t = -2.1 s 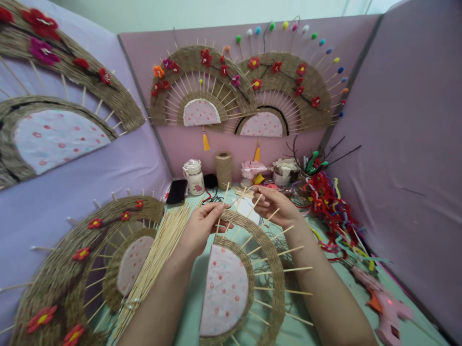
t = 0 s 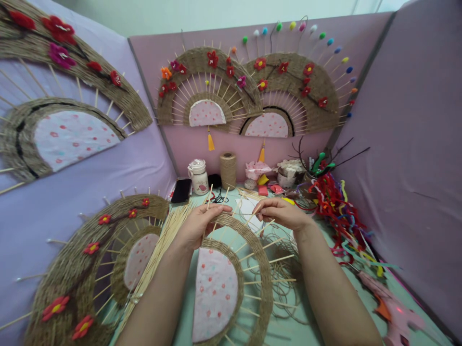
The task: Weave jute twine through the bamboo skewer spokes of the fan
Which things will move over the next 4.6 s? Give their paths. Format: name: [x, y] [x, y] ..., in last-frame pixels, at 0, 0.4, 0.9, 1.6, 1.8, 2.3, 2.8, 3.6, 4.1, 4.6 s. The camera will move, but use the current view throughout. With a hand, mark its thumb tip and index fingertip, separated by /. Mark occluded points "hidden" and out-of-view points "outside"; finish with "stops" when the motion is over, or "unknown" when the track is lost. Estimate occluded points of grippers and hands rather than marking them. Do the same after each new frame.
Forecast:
half-woven skewer and jute fan: [232, 284] [232, 283] [222, 276] [216, 273] [215, 270] [212, 263] [215, 258] [214, 253] [213, 264] [213, 264]
left hand: [227, 205]/[231, 210] [227, 206]/[229, 211] [207, 200]/[210, 203] [195, 196]/[195, 203] [190, 195]/[190, 201] [177, 194]/[179, 198] [175, 192]/[177, 196] [172, 191]/[173, 194] [182, 193]/[182, 198] [185, 194]/[185, 198]
right hand: [259, 212]/[254, 214] [268, 189]/[266, 196] [267, 202]/[251, 218] [250, 210]/[247, 217] [252, 206]/[248, 215] [259, 196]/[259, 202] [262, 193]/[260, 195] [264, 192]/[257, 200] [269, 187]/[266, 193] [268, 190]/[264, 200]

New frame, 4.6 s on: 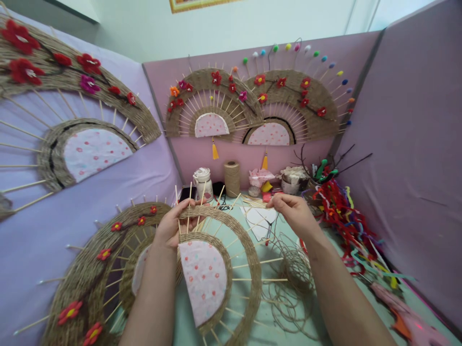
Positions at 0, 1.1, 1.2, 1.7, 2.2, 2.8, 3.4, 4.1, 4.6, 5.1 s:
half-woven skewer and jute fan: [219, 271] [228, 263] [229, 262] [238, 240] [227, 232] [221, 225] [221, 220] [216, 217] [211, 205] [218, 205]
left hand: [192, 202]/[192, 206] [194, 200]/[196, 201] [194, 201]/[196, 200] [220, 214]/[218, 209] [211, 209]/[207, 207] [200, 204]/[197, 204] [200, 202]/[197, 201] [196, 200]/[192, 199] [189, 197]/[185, 198] [196, 197]/[194, 196]
right hand: [272, 197]/[268, 207] [252, 212]/[260, 227] [252, 212]/[260, 227] [268, 200]/[273, 215] [273, 197]/[272, 203] [280, 192]/[275, 198] [267, 201]/[262, 205] [271, 199]/[266, 198] [283, 190]/[275, 195] [266, 201]/[268, 212]

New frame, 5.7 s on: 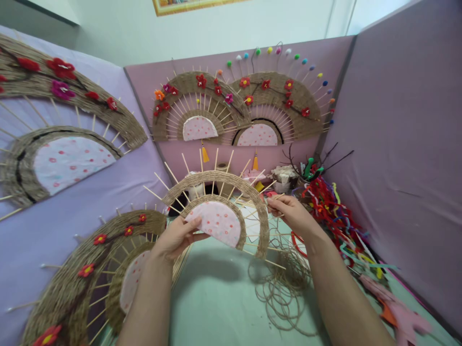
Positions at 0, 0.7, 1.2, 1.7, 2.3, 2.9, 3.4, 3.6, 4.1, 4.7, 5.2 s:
half-woven skewer and jute fan: [218, 210] [207, 203] [205, 203] [201, 195] [200, 193] [197, 192] [189, 184] [188, 182] [188, 185] [195, 190] [200, 189]
left hand: [204, 218]/[206, 212] [190, 213]/[191, 208] [190, 213]/[191, 208] [183, 211]/[185, 204] [184, 209]/[185, 203] [184, 208]/[185, 202] [172, 204]/[174, 194] [171, 204]/[171, 191] [176, 203]/[177, 197] [177, 206]/[179, 200] [175, 206]/[179, 195]
right hand: [266, 200]/[272, 211] [276, 191]/[266, 198] [281, 186]/[273, 193] [285, 186]/[271, 193] [262, 200]/[258, 203] [263, 199]/[258, 199] [277, 189]/[269, 194] [278, 189]/[263, 196] [254, 205]/[251, 204] [264, 204]/[264, 206] [276, 205]/[272, 209]

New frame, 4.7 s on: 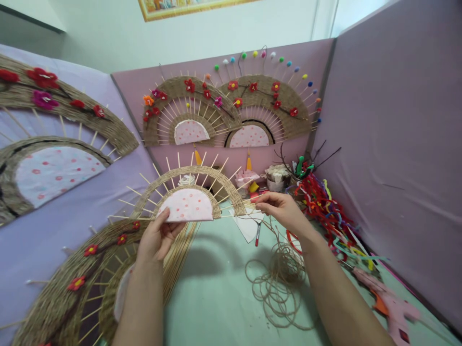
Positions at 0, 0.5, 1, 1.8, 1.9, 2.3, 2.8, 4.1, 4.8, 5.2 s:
half-woven skewer and jute fan: [188, 194] [193, 193] [205, 195] [196, 196] [192, 195] [182, 203] [173, 200] [179, 198] [175, 196] [183, 197]
left hand: [170, 212]/[171, 206] [168, 211]/[172, 200] [180, 212]/[181, 204] [173, 209]/[172, 200] [173, 209]/[172, 200] [214, 221]/[216, 204] [211, 222]/[212, 204] [216, 233]/[218, 209] [215, 232]/[217, 210] [215, 242]/[222, 223]
right hand: [256, 204]/[256, 206] [266, 206]/[264, 209] [240, 210]/[240, 211] [249, 212]/[244, 208] [245, 214]/[241, 211] [233, 224]/[230, 220] [249, 232]/[246, 226] [250, 216]/[255, 208] [252, 215]/[257, 211] [252, 217]/[254, 213]

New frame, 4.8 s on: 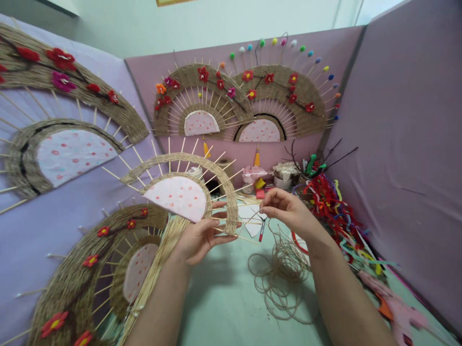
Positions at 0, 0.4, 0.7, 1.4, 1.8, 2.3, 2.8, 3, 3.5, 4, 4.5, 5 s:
half-woven skewer and jute fan: [185, 185] [193, 186] [200, 189] [204, 192] [205, 191] [208, 193] [206, 195] [204, 195] [218, 201] [216, 201] [213, 199] [216, 202]
left hand: [222, 223]/[225, 202] [222, 232]/[230, 215] [224, 233]/[232, 215] [227, 235]/[234, 216] [218, 234]/[228, 217] [214, 238]/[227, 224] [202, 247]/[219, 237] [199, 245]/[215, 234] [207, 248]/[225, 237] [205, 247]/[222, 234] [196, 234]/[209, 198] [200, 239]/[213, 200]
right hand: [261, 209]/[266, 205] [261, 211]/[263, 207] [256, 216]/[257, 216] [248, 207]/[247, 208] [249, 212]/[250, 213] [264, 207]/[266, 207] [268, 209]/[270, 212] [263, 201]/[265, 204] [256, 198]/[256, 196] [262, 198]/[262, 196] [262, 206]/[259, 204] [263, 209]/[260, 200]

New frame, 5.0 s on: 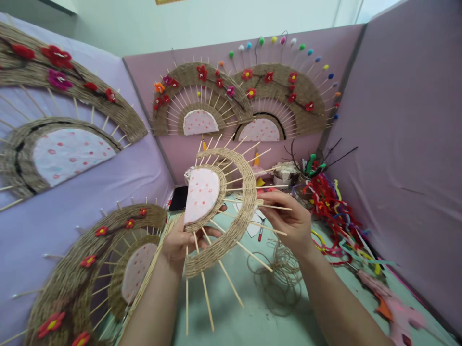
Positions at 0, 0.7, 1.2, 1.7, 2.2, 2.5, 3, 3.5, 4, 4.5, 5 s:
half-woven skewer and jute fan: [214, 202] [211, 209] [216, 211] [218, 213] [221, 235] [229, 252] [227, 230] [226, 230] [228, 229] [227, 234] [228, 234]
loose jute twine: [280, 269] [276, 273] [273, 274] [276, 274] [274, 279] [274, 275] [280, 261] [283, 260] [281, 266] [269, 273] [271, 269]
left hand: [198, 240]/[212, 200] [179, 245]/[217, 225] [206, 209]/[214, 206] [211, 211]/[219, 209] [225, 235]/[227, 232] [204, 216]/[211, 214] [220, 232]/[220, 205] [218, 230]/[219, 228] [215, 229]/[220, 215] [220, 232]/[225, 234] [223, 233]/[227, 235]
right hand: [262, 209]/[259, 200] [256, 217]/[247, 216] [253, 213]/[249, 208] [254, 207]/[246, 204] [238, 217]/[232, 220] [230, 224]/[226, 228] [223, 229]/[222, 231] [221, 230]/[220, 231] [246, 221]/[247, 222] [234, 216]/[233, 219] [235, 213]/[234, 216]

